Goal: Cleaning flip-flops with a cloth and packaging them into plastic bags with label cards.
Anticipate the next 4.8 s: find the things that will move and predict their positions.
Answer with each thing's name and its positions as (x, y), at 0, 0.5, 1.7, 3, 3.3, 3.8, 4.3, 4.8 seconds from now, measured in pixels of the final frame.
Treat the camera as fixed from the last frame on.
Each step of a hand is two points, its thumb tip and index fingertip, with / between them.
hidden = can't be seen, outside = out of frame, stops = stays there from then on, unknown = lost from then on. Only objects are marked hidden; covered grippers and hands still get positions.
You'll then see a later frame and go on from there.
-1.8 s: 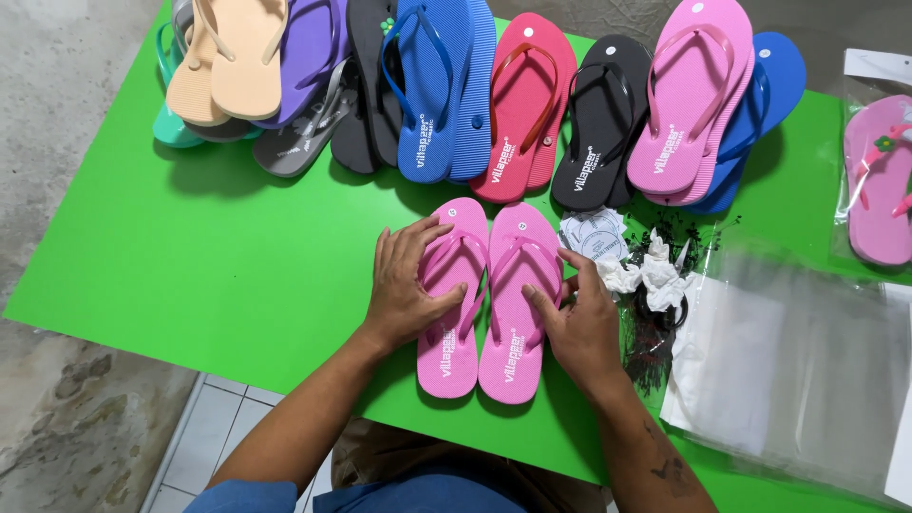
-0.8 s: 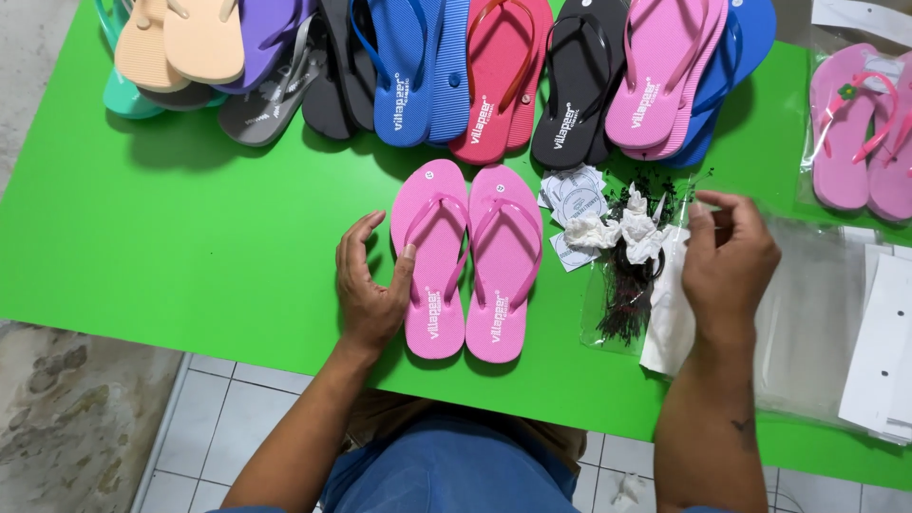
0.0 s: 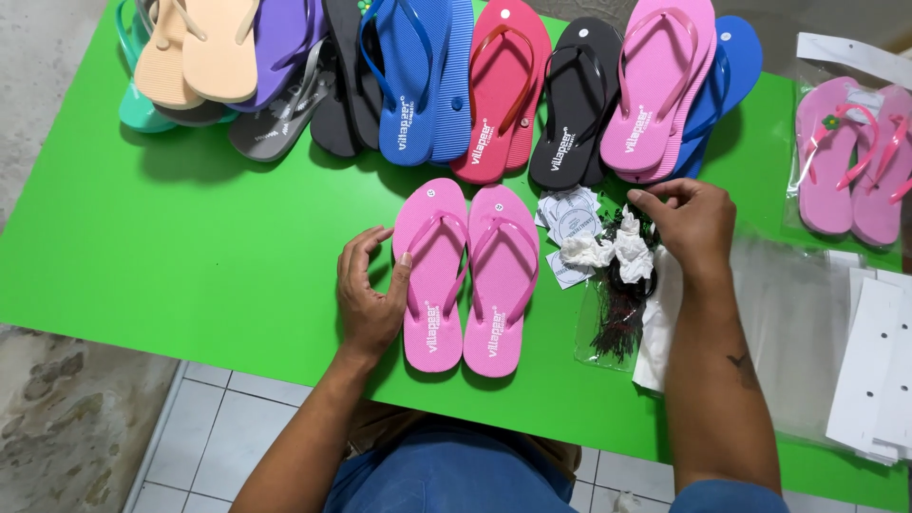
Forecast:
thin black tag fastener: hidden (670, 203) (731, 177) (807, 159) (650, 225) (477, 292) (458, 331) (484, 271)
left hand: (406, 257)/(390, 235) (405, 258)/(394, 240) (405, 259)/(398, 241) (399, 261)/(388, 241) (400, 270)/(390, 250) (440, 304)/(431, 286) (461, 334)/(442, 335) (457, 262)/(448, 242)
right hand: (635, 200)/(649, 193) (687, 179)/(693, 179) (751, 168)/(732, 176) (834, 151)/(839, 168) (673, 218)/(676, 225) (484, 294)/(480, 282) (460, 348)/(453, 320) (504, 273)/(507, 269)

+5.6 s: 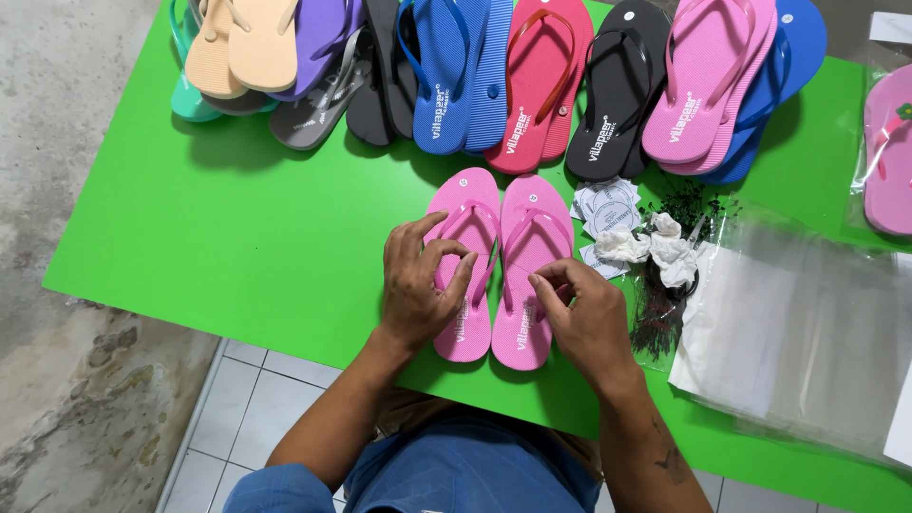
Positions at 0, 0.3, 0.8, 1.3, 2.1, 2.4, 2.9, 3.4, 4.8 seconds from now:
thin black tag fastener: (506, 266) (513, 241) stops
left hand: (475, 257)/(463, 254) (503, 243)/(497, 243) (495, 244)/(493, 223) (496, 240)/(490, 219) (501, 244)/(501, 229) (501, 248)/(505, 236) stops
right hand: (530, 278)/(533, 279) (528, 247)/(532, 247) (521, 244)/(523, 233) (511, 247)/(514, 243) stops

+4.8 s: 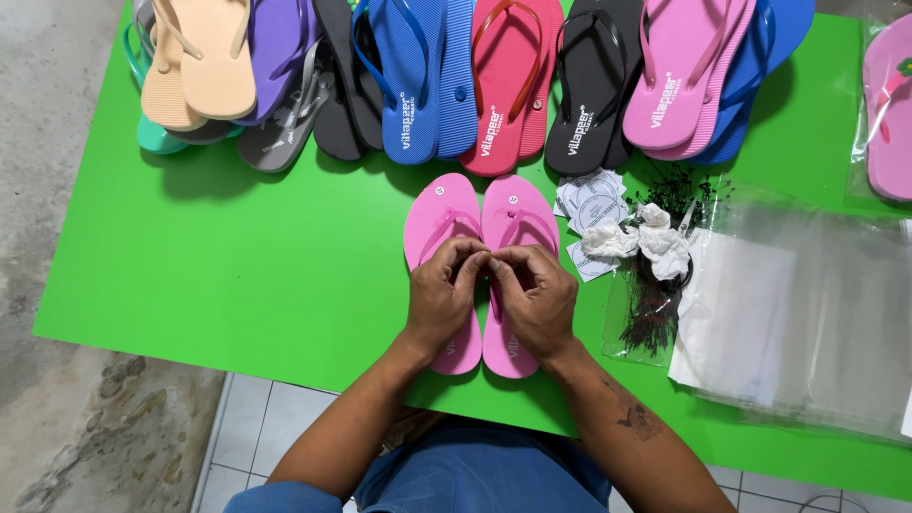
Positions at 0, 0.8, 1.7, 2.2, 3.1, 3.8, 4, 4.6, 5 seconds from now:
pink flip-flop: (446, 265) (446, 265) (446, 265) (446, 265) (446, 265) (424, 277) (416, 253) (440, 40) (459, 94)
pink flip-flop: (516, 272) (516, 272) (516, 272) (516, 272) (516, 272) (502, 288) (498, 266) (527, 76) (535, 105)
left hand: (480, 251)/(485, 252) (480, 250)/(483, 247) (480, 249)/(482, 249) (480, 250)/(483, 251) (490, 260)/(466, 236) (475, 277)/(464, 244) (461, 259)/(457, 230) (507, 54)/(486, 5) (523, 159)/(517, 117)
right hand: (492, 257)/(492, 256) (494, 255)/(494, 251) (495, 256)/(495, 252) (490, 258)/(491, 254) (506, 259)/(515, 242) (514, 260)/(526, 251) (531, 275)/(564, 238) (564, 263)/(568, 245) (561, 263)/(569, 250)

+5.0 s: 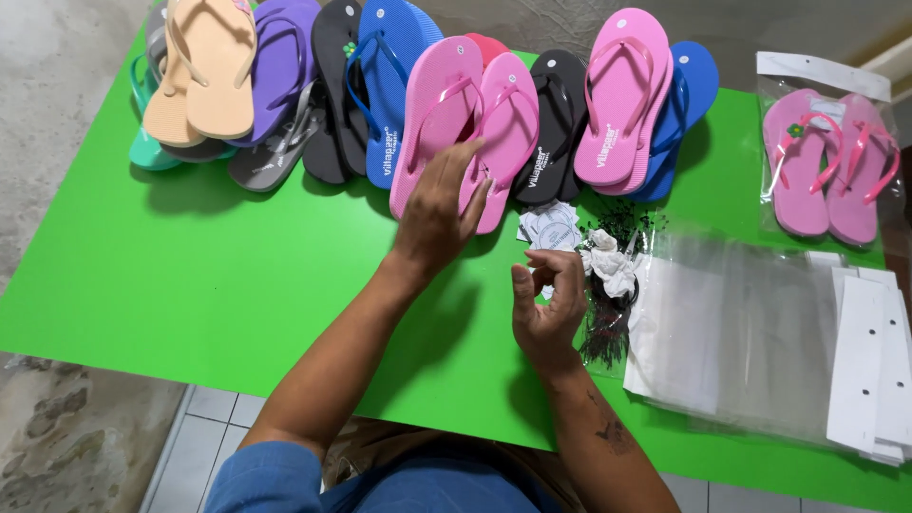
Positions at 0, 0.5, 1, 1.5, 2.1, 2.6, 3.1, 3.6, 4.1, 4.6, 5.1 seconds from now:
clear plastic bag with white header card: hidden (733, 332) (736, 336) (649, 346) (690, 346) (454, 343) (354, 307) (345, 305) stops
left hand: (488, 179)/(483, 142) (457, 361)/(450, 325) (511, 370)/(513, 348) (523, 382)/(522, 352) (526, 355)/(534, 343) (326, 355)/(332, 363) (346, 311)/(325, 280) (401, 265)/(384, 231) (403, 261)/(403, 228) (416, 201)/(416, 203) (442, 207)/(441, 217)
right hand: (521, 267)/(528, 259) (636, 346)/(673, 326) (657, 364)/(664, 367) (689, 360)/(772, 376) (814, 403)/(828, 419) (570, 356)/(564, 362) (458, 317)/(487, 345) (422, 340)/(437, 296) (421, 341)/(437, 298) (421, 339)/(438, 298) (484, 214)/(494, 214)

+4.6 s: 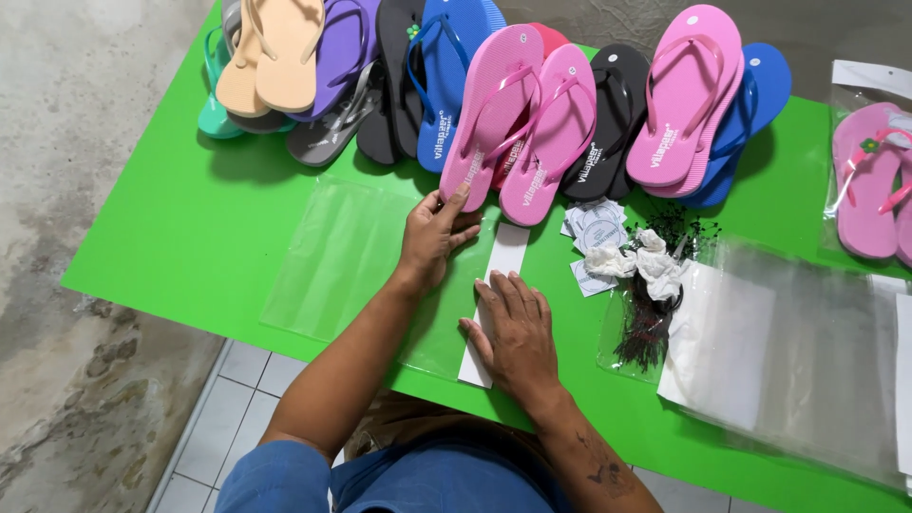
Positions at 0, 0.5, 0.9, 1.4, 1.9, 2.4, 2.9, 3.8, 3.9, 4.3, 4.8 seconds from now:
pink flip-flop: (489, 115) (497, 118) (488, 108) (480, 153) (467, 185) (517, 274) (536, 308) (655, 372) (661, 374) (629, 327) (609, 288)
pink flip-flop: (551, 134) (554, 133) (572, 137) (563, 163) (546, 197) (564, 335) (576, 374) (637, 468) (642, 469) (618, 422) (605, 367)
left hand: (468, 186)/(466, 188) (493, 194)/(489, 205) (500, 203)/(500, 206) (513, 257)/(502, 253) (499, 288)/(484, 280) (477, 381)/(475, 355) (481, 405)/(481, 377) (527, 327)/(486, 273) (515, 319)/(487, 270) (484, 310)/(474, 268) (482, 320)/(491, 271)
right hand: (461, 321)/(480, 284) (532, 204)/(541, 207) (549, 228)/(549, 224) (554, 263)/(555, 254) (537, 289)/(540, 280) (635, 259)/(604, 261) (608, 323)/(625, 288) (738, 407)/(729, 384) (746, 411)/(739, 387) (709, 357)/(702, 334) (679, 302)/(678, 288)

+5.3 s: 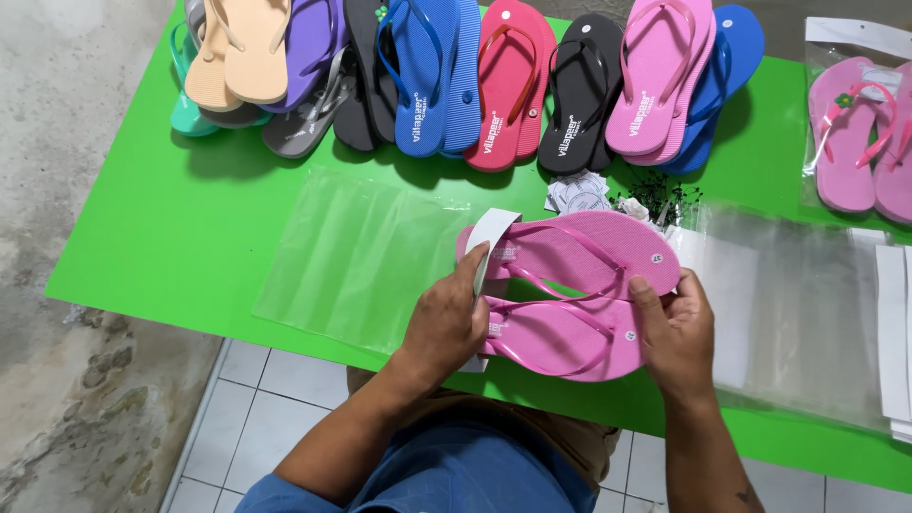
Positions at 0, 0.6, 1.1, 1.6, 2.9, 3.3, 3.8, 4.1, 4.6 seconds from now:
pink flip-flop: (573, 252) (513, 258) (520, 255) (477, 255) (427, 215) (422, 212) (419, 219) stops
pink flip-flop: (557, 338) (489, 331) (477, 306) (446, 304) (405, 271) (412, 270) (414, 286) stops
clear plastic bag with white header card: (382, 266) (383, 269) (394, 257) (370, 248) (427, 266) (441, 262) stops
left hand: (474, 301)/(485, 244) (490, 292)/(503, 235) (471, 336)/(471, 276) (469, 301)/(467, 243) (466, 280)/(436, 241) (343, 224)/(321, 204) (350, 229)/(324, 203) (354, 234)/(325, 202) (338, 186)/(332, 188)
right hand: (633, 275)/(640, 270) (561, 294)/(581, 279) (567, 298)/(579, 285) (503, 322)/(537, 283) (486, 256)/(491, 239) (500, 250)/(507, 247) (486, 250)/(494, 277) (495, 268)/(504, 256) (495, 266)/(508, 228)

